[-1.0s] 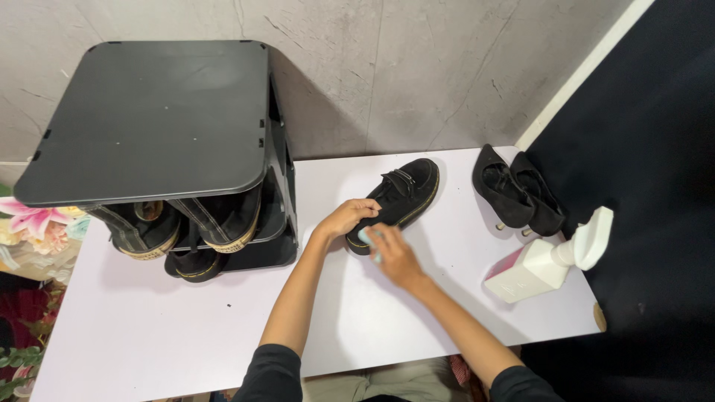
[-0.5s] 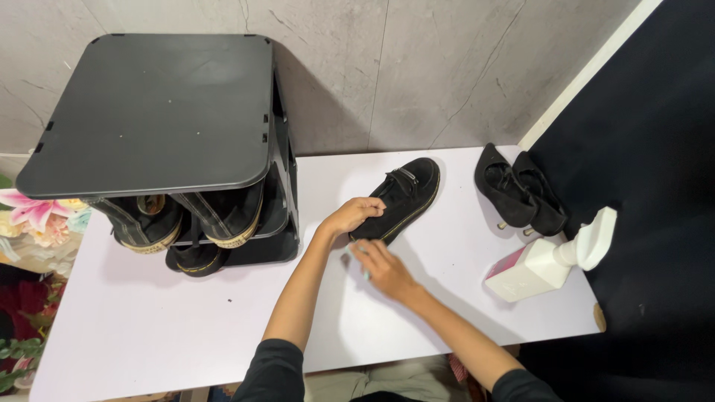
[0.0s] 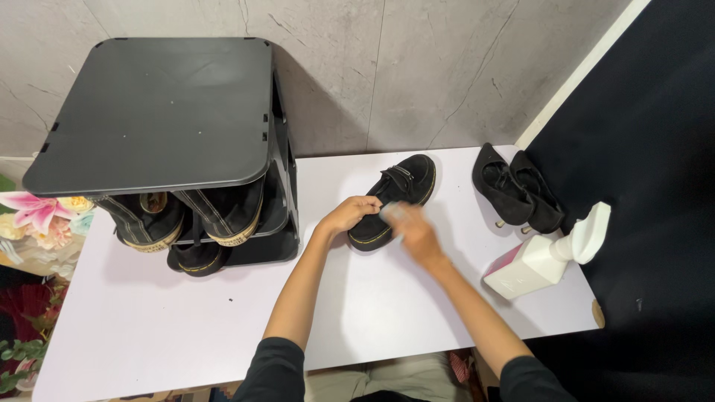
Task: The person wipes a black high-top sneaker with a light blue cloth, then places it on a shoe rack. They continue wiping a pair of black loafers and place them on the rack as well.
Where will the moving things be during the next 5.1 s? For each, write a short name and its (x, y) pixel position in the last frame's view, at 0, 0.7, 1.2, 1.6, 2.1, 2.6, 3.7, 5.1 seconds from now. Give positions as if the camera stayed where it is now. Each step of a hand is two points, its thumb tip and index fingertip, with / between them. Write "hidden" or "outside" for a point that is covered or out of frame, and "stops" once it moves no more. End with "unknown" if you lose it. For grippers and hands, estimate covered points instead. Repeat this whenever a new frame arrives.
black loafer with metal buckle: (393, 198) (393, 202) (398, 204) (395, 207) (397, 205) (389, 201) (390, 205) (378, 201)
light blue cloth: (392, 214) (379, 227) (426, 206) (442, 212) (397, 235) (429, 206) (404, 221) (401, 231)
left hand: (379, 209)/(382, 214) (380, 213)/(385, 215) (382, 216)/(386, 218) (383, 218)/(386, 219) (381, 214)/(383, 217) (367, 202)/(371, 206) (381, 227)/(376, 217) (382, 187)/(381, 194)
right hand: (404, 223)/(390, 211) (404, 230)/(385, 219) (420, 229)/(405, 208) (430, 230)/(422, 204) (395, 245)/(392, 226) (425, 220)/(421, 206) (416, 231)/(404, 213) (407, 229)/(400, 220)

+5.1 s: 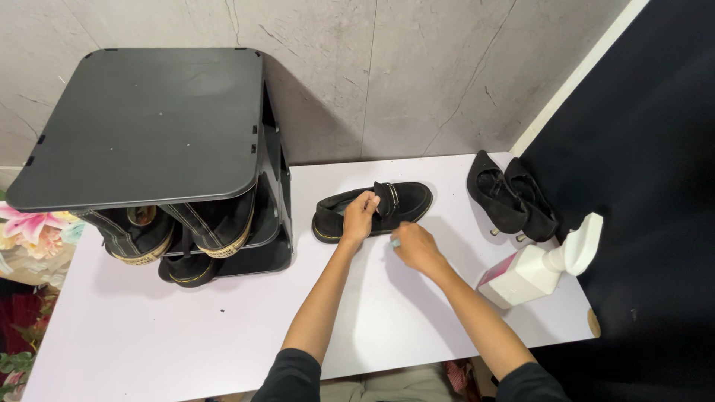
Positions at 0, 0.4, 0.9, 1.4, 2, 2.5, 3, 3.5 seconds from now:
light blue cloth: (397, 242) (393, 228) (403, 226) (412, 198) (437, 208) (375, 233) (377, 232) (382, 234)
left hand: (377, 197)/(377, 204) (376, 197)/(376, 201) (377, 197)/(375, 200) (380, 198)/(379, 202) (384, 177)/(385, 186) (380, 191)/(381, 199) (386, 198)/(383, 205) (383, 199)/(380, 203)
right hand: (403, 240)/(396, 231) (404, 228)/(387, 216) (405, 237)/(393, 226) (412, 200)/(409, 181) (435, 209)/(437, 190) (379, 245)/(368, 229) (382, 246)/(371, 231) (388, 254)/(374, 235)

